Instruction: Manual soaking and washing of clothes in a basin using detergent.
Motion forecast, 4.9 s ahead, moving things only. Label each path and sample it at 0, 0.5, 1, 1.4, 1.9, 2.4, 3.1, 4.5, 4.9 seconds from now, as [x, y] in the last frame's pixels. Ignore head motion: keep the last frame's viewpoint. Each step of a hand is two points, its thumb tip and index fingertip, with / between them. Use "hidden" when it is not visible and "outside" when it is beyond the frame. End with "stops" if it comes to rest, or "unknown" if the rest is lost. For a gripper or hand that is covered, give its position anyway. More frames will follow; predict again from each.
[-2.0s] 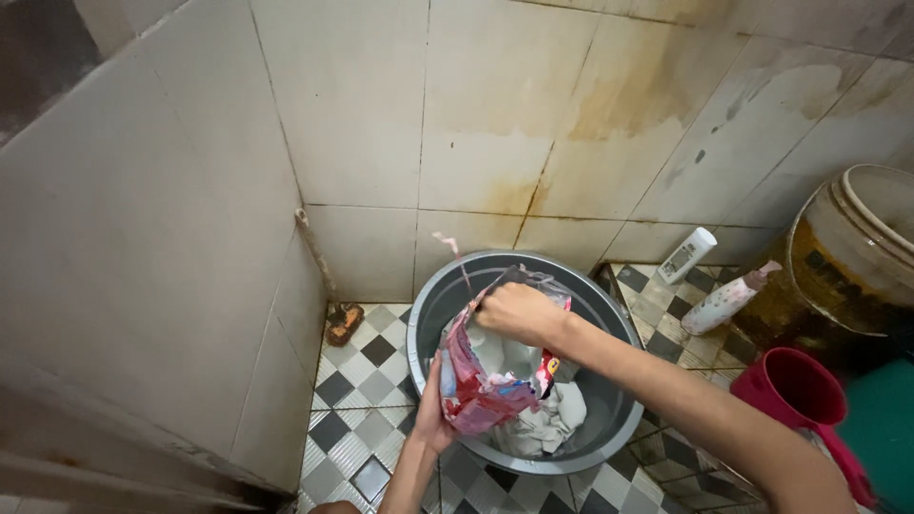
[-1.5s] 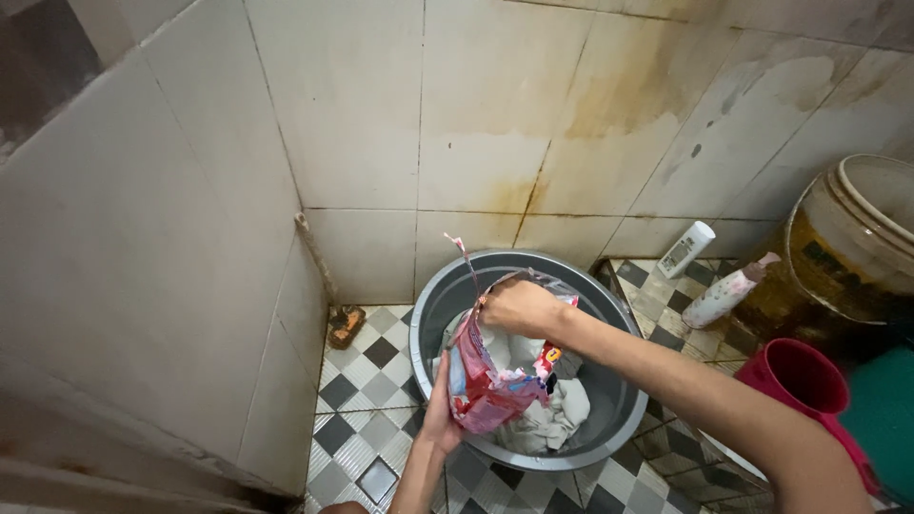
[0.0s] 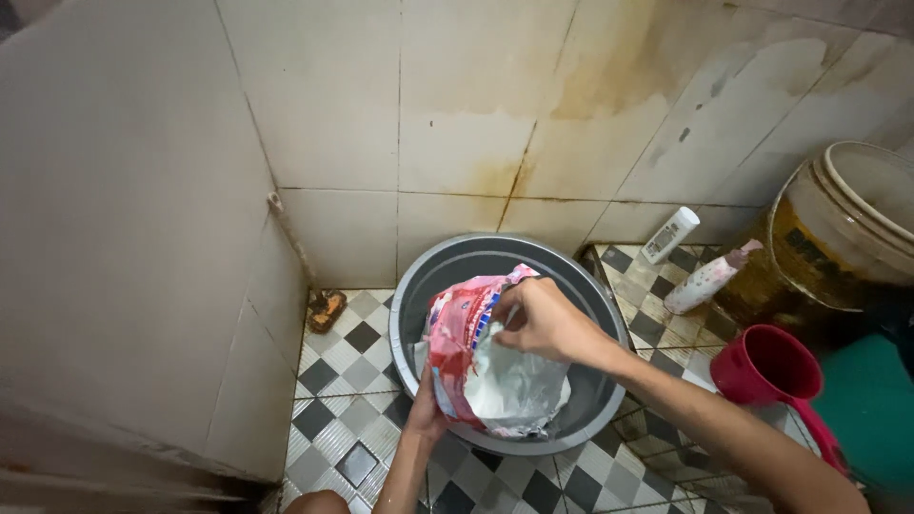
red and pink detergent bag: [490, 356] [488, 357] [488, 356] [491, 345] [492, 338] [493, 336] [461, 332] [401, 314] [405, 316]
small mint-green plastic scoop: [493, 336] hidden hidden hidden hidden hidden [524, 307] [596, 264] [605, 255]
left hand: [426, 361]/[458, 349] [429, 363]/[456, 351] [430, 362]/[456, 351] [432, 359]/[439, 336] [435, 357]/[427, 327] [435, 356]/[425, 329] [399, 352]/[400, 328] [348, 354]/[376, 329] [352, 351]/[379, 325]
right hand: [497, 341]/[497, 328] [518, 352]/[514, 351] [508, 340]/[504, 333] [513, 349]/[502, 335] [519, 363]/[512, 338] [538, 350]/[530, 342] [575, 313]/[566, 315] [624, 288]/[623, 287] [632, 280]/[632, 280]

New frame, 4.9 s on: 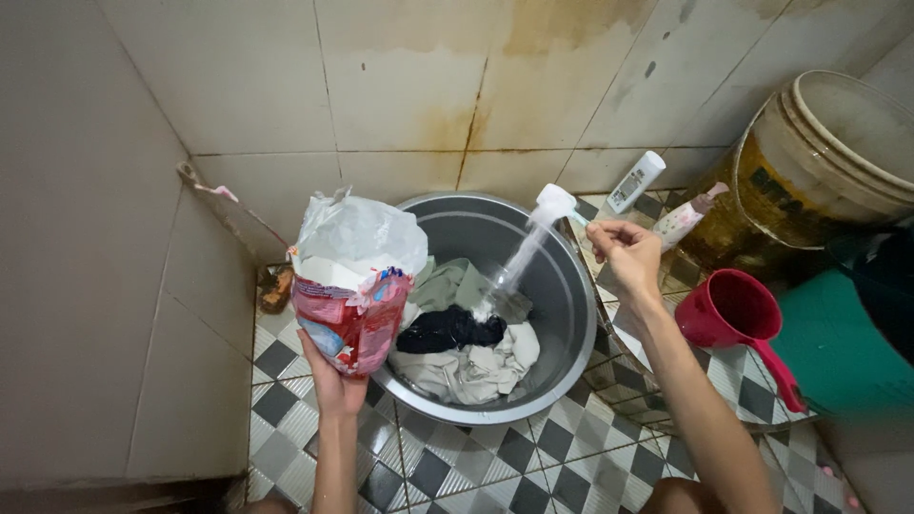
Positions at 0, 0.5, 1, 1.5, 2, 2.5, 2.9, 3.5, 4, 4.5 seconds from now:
red and pink detergent bag: [356, 288] [351, 280] [347, 281] [343, 278] [341, 277] [338, 277] [339, 277] [356, 283] [391, 294] [417, 322]
small mint-green plastic scoop: [561, 204] [553, 201] [554, 193] [548, 194] [548, 192] [541, 193] [549, 185] [542, 184] [510, 204] [423, 325]
left hand: [299, 333]/[329, 302] [302, 329]/[334, 297] [302, 330]/[334, 299] [298, 329]/[330, 296] [296, 328]/[328, 295] [296, 328]/[329, 296] [295, 329]/[328, 297] [300, 330]/[329, 300] [318, 335]/[345, 307] [339, 343]/[359, 317]
right hand: [589, 228]/[589, 228] [588, 225]/[588, 222] [586, 220]/[588, 217] [584, 219]/[586, 216] [584, 218]/[585, 215] [578, 228]/[579, 219] [582, 222]/[583, 213] [570, 224]/[572, 214] [564, 232]/[565, 225] [448, 335]/[438, 322]

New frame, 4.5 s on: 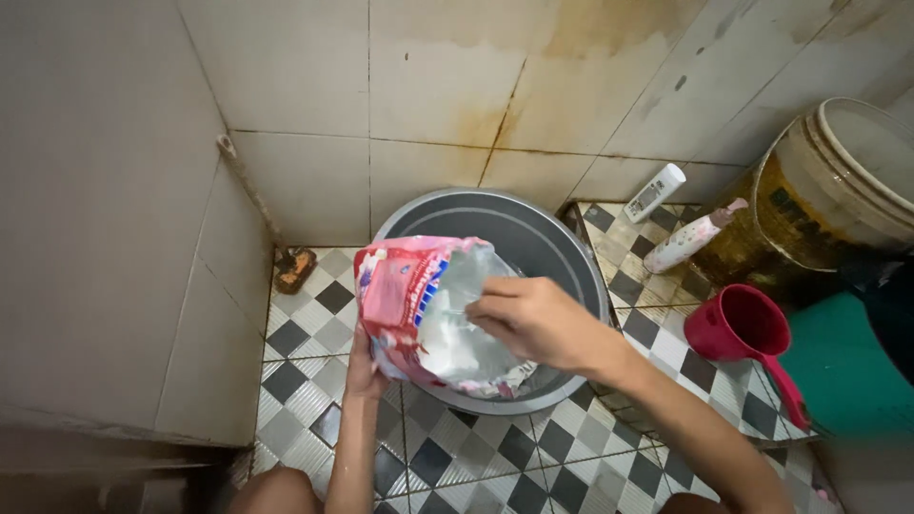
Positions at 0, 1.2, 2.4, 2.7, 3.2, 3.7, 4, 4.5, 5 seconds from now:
red and pink detergent bag: [436, 314] [436, 309] [354, 260] [335, 260] stops
small mint-green plastic scoop: [457, 316] hidden [596, 197] [635, 179] stops
left hand: [358, 326]/[378, 304] [367, 322]/[371, 286] [301, 310]/[328, 277] stops
right hand: [481, 327]/[473, 314] [477, 344]/[478, 343] [638, 227]/[631, 233] [665, 219]/[663, 212] [667, 207]/[667, 202] stops

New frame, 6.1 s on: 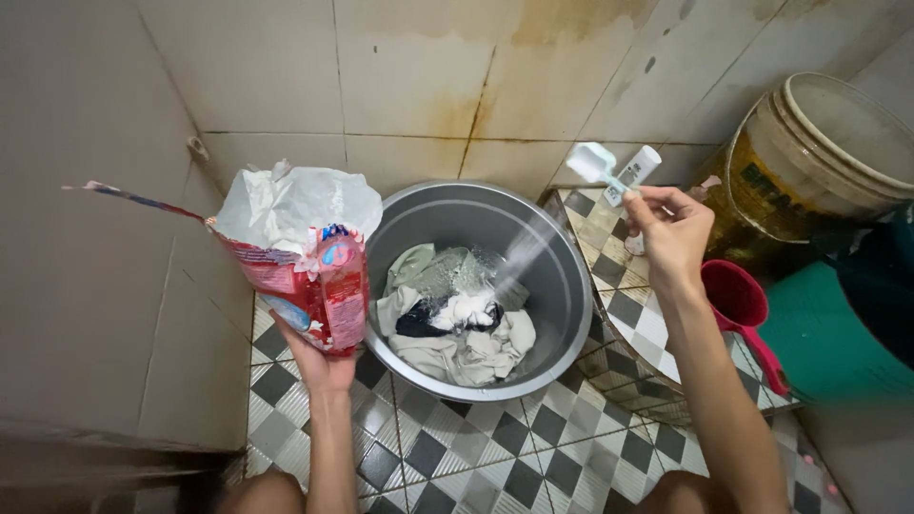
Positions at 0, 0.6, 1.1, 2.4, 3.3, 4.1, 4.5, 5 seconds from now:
red and pink detergent bag: [300, 260] [298, 258] [331, 263] [411, 293] [409, 258] [392, 155] [358, 145] [203, 215]
small mint-green plastic scoop: [596, 166] [581, 166] [557, 172] hidden hidden hidden hidden hidden
left hand: [272, 315]/[304, 281] [268, 315]/[298, 279] [283, 315]/[311, 286] [328, 316]/[361, 295] [342, 315]/[388, 299] [328, 207]/[426, 209] [287, 256]/[303, 218] [136, 360]/[69, 315]
right hand: [629, 195]/[632, 191] [619, 196]/[623, 194] [608, 196]/[603, 192] [424, 272]/[408, 239] [457, 216]/[420, 220] [456, 159]/[422, 156] [425, 142]/[403, 153] [326, 185]/[277, 205]

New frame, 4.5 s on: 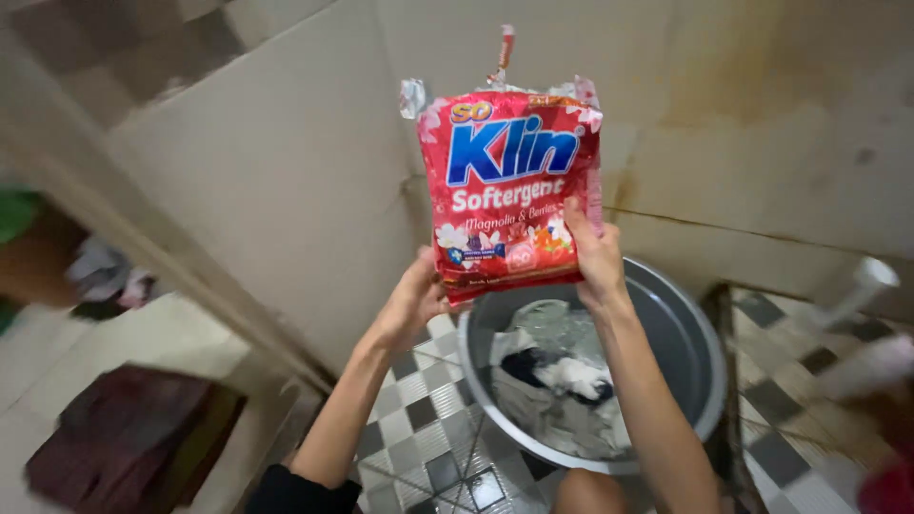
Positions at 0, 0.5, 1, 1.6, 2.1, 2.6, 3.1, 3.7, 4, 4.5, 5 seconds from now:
red and pink detergent bag: [510, 194] [387, 209] [333, 230] [148, 279] outside outside outside outside outside outside outside
left hand: [424, 253]/[454, 238] [316, 271]/[306, 239] [253, 295]/[278, 271] [31, 432]/[41, 373] outside outside outside outside outside outside outside
right hand: [570, 205]/[551, 211] [471, 214]/[437, 221] [427, 223]/[395, 231] [287, 268]/[249, 292] [100, 336]/[89, 356] outside outside outside outside outside outside

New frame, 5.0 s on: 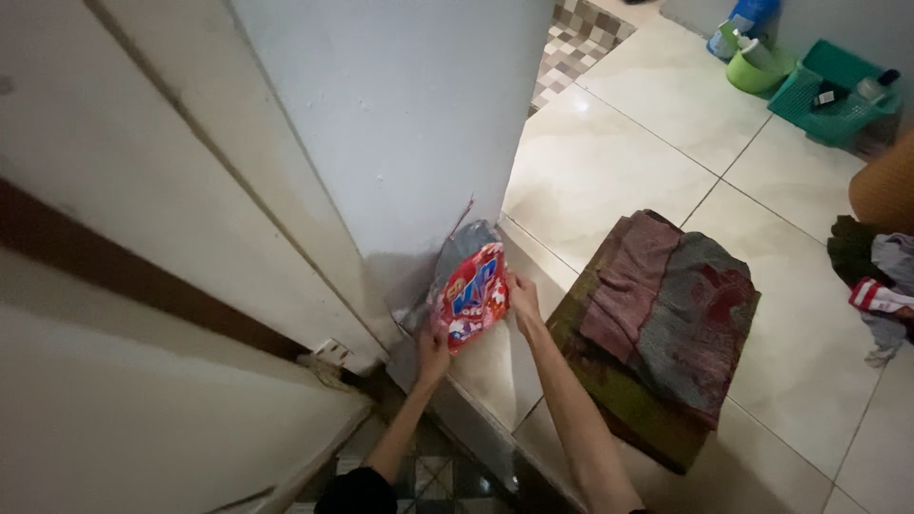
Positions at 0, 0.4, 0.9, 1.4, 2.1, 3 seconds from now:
red and pink detergent bag: [468, 286] [456, 286] [457, 284] [463, 278] [477, 269] [467, 282]
left hand: [446, 323]/[440, 327] [437, 319]/[433, 320] [439, 320]/[423, 303] [451, 312]/[425, 289] [460, 302]/[442, 283] [452, 317]/[430, 299]
right hand: [509, 268]/[498, 276] [497, 265]/[487, 279] [496, 266]/[492, 262] [510, 264]/[513, 254] [518, 263]/[520, 250] [510, 274]/[511, 262]

